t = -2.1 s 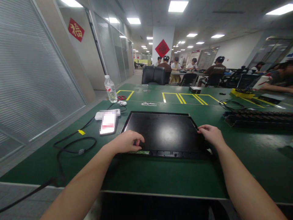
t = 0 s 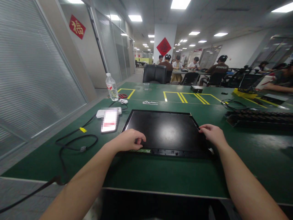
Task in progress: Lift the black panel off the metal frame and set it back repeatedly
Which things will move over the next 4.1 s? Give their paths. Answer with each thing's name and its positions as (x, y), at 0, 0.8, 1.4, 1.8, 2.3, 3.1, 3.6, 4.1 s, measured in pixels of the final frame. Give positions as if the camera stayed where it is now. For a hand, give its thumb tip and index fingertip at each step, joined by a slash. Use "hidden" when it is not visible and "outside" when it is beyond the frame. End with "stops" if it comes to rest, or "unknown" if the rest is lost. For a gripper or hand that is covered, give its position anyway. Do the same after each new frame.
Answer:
left hand: (140, 146)/(144, 144) (127, 126)/(124, 127) (123, 131)/(122, 134) (122, 131)/(122, 133) (122, 131)/(123, 133) (122, 130)/(123, 132) (124, 126)/(123, 128) (129, 121)/(124, 120)

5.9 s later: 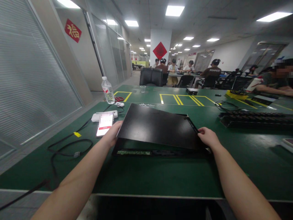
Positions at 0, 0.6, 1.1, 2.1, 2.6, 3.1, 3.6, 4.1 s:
thin black panel: (157, 126) (156, 125) (155, 124) (154, 120) (164, 123) (182, 114) (204, 118) (204, 120)
left hand: (129, 123)/(129, 122) (126, 123)/(128, 121) (123, 119)/(123, 116) (115, 119)/(117, 113) (118, 118)/(119, 117) (127, 122)/(129, 122) (139, 135)/(139, 131) (142, 156)/(146, 145)
right hand: (199, 134)/(197, 132) (197, 133)/(195, 131) (194, 133)/(192, 131) (196, 124)/(194, 124) (203, 124)/(197, 125) (206, 122)/(205, 121) (211, 124)/(214, 121) (210, 130)/(212, 126)

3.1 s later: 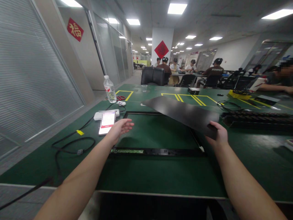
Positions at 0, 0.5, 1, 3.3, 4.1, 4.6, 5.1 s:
thin black panel: (184, 113) (206, 117) (206, 120) (200, 115) (176, 119) (166, 124) (165, 126)
left hand: (130, 120)/(131, 121) (141, 134)/(141, 130) (144, 154)/(148, 143) (144, 136)/(145, 135) (125, 118)/(126, 118) (126, 122)/(128, 118) (127, 123)/(129, 120)
right hand: (209, 122)/(207, 121) (213, 123)/(216, 121) (213, 130)/(214, 126) (213, 124)/(215, 121) unknown

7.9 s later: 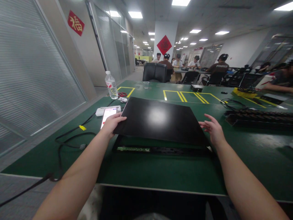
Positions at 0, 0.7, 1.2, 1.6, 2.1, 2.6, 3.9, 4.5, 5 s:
thin black panel: (160, 120) (161, 123) (157, 121) (157, 124) (158, 125) (160, 125) (161, 127) stops
left hand: (127, 119)/(127, 114) (132, 123)/(129, 121) (125, 119)/(122, 116) (125, 120)/(122, 118) (128, 122)/(125, 120) (131, 123)/(127, 121) (133, 126)/(129, 126) stops
right hand: (204, 122)/(204, 115) (203, 122)/(203, 120) (203, 121)/(200, 118) (202, 120)/(199, 118) (200, 121)/(198, 121) (201, 121)/(200, 121) (198, 125)/(197, 125) (198, 127)/(197, 127) (199, 128)/(198, 129)

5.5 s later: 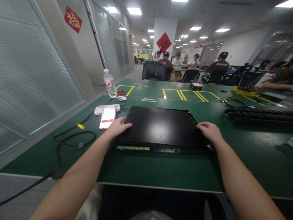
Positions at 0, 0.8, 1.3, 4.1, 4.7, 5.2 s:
left hand: (131, 124)/(130, 122) (132, 124)/(130, 124) (131, 126)/(128, 127) unknown

